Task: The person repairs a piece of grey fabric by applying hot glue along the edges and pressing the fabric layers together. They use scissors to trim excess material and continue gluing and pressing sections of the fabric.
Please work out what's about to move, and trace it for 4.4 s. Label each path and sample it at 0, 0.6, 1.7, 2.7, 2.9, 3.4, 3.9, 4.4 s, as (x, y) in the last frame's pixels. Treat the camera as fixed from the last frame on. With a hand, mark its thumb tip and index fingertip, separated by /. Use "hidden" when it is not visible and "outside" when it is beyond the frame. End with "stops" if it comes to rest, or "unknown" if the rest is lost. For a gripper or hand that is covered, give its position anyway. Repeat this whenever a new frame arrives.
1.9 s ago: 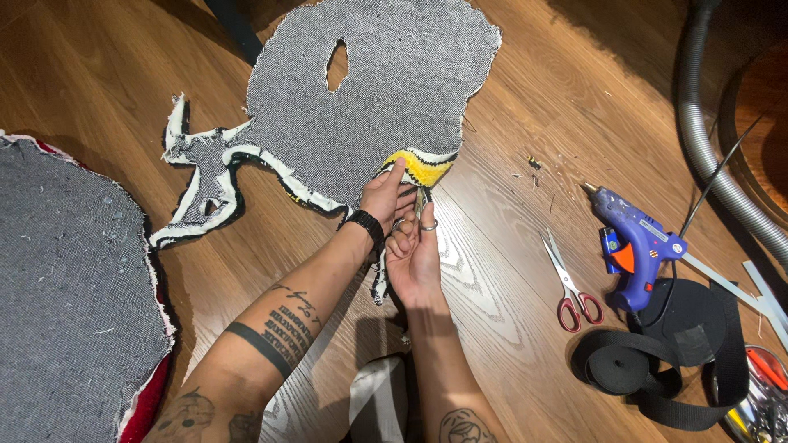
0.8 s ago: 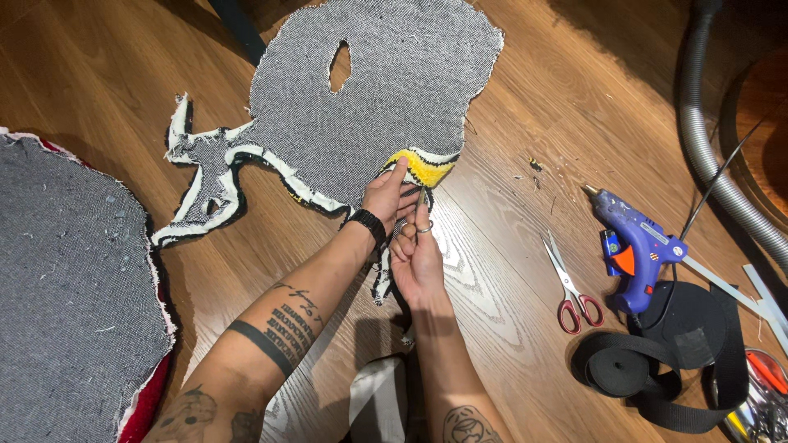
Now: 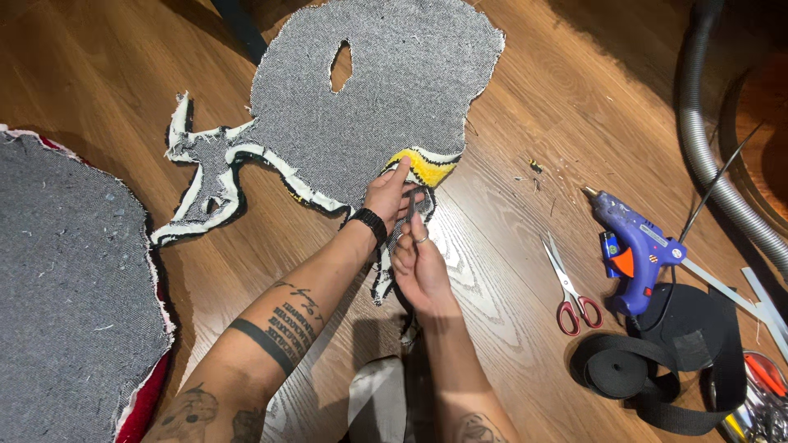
grey shaped rug with white edging and a hole: (364, 123) (366, 126) (364, 132) (366, 139) stops
small silver scissors: (411, 215) (508, 282) hidden (504, 276) stops
left hand: (410, 156)/(413, 172) (472, 227)/(469, 218) (410, 252)/(412, 210) (416, 239)/(416, 236) (412, 237)/(415, 235) (418, 244)/(413, 235) (419, 255)/(412, 237) (417, 240)/(415, 239)
right hand: (415, 215)/(402, 232) (504, 319)/(513, 312) (444, 229)/(456, 210) (424, 230)/(422, 224) (423, 231)/(420, 224) (420, 235)/(417, 226) (476, 223)/(476, 215) (620, 272)/(657, 268)

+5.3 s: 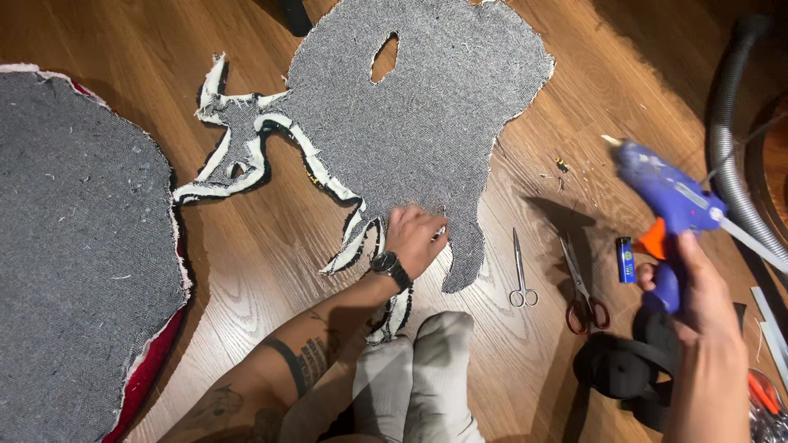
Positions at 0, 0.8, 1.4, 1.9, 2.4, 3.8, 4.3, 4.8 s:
blue hot glue gun: (671, 201) (517, 211) (510, 207) (506, 199) (503, 195) (527, 184) (663, 230) (677, 242)
left hand: (449, 234)/(448, 223) (450, 274)/(442, 265) (453, 275)/(442, 266) (453, 274)/(441, 265) (447, 267)/(439, 263) (447, 246)/(424, 236) (454, 227)/(433, 212) (445, 224)/(427, 211)
right hand: (682, 231)/(656, 234) (529, 247)/(519, 224) (518, 243)/(518, 224) (518, 233)/(516, 216) (522, 232)/(517, 207) (535, 220)/(528, 196) (669, 246)/(660, 257) (687, 251)/(683, 266)

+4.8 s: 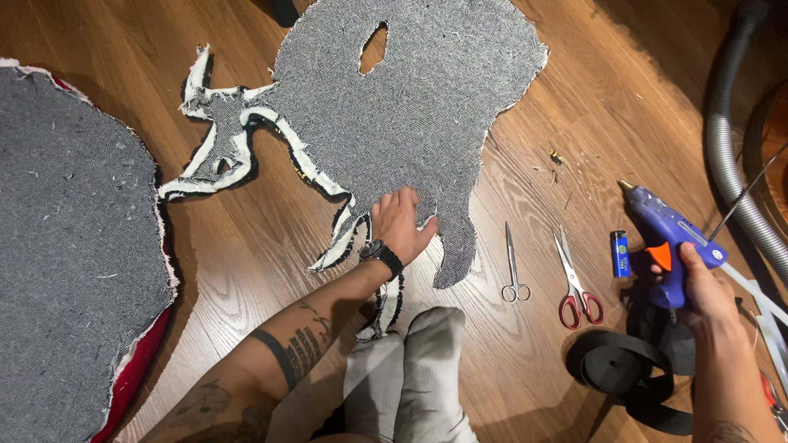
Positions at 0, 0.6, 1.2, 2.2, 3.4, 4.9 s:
left hand: (436, 218)/(418, 205) (426, 225)/(407, 208) (419, 225)/(407, 218) (423, 273)/(423, 234) (435, 274)/(429, 229) (442, 266)/(431, 220)
right hand: (683, 243)/(679, 258) (446, 243)/(443, 232) (430, 247)/(424, 228) (432, 252)/(422, 226) (446, 244)/(435, 218) (449, 234)/(431, 211)

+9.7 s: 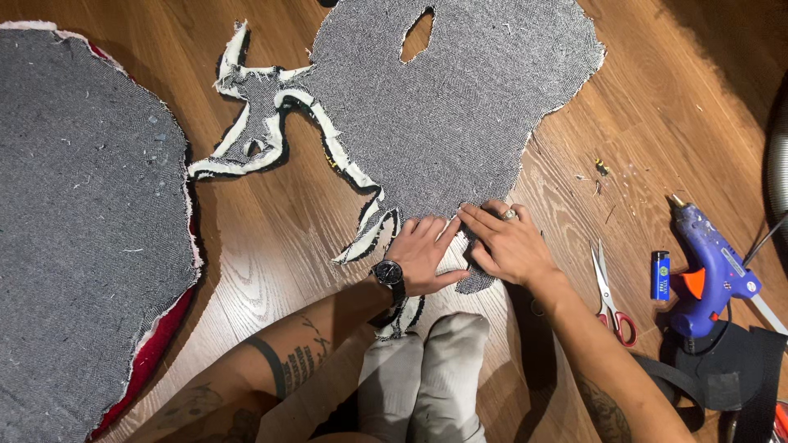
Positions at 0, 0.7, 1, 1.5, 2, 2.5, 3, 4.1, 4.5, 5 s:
left hand: (467, 276)/(457, 220) (445, 263)/(437, 214) (430, 236)/(422, 199) (420, 225)/(421, 200) (421, 226)/(421, 201) (452, 238)/(452, 234) (457, 235)/(459, 227) (471, 219)/(475, 208) (480, 221)/(478, 217) (482, 222)/(482, 218)
right hand: (477, 244)/(459, 213) (473, 256)/(454, 225) (469, 261)/(451, 227) (454, 276)/(437, 243) (450, 273)/(435, 238) (501, 258)/(506, 258) (471, 237)/(475, 230) (492, 235)/(492, 220) (495, 234)/(496, 221) (544, 281)/(557, 278)

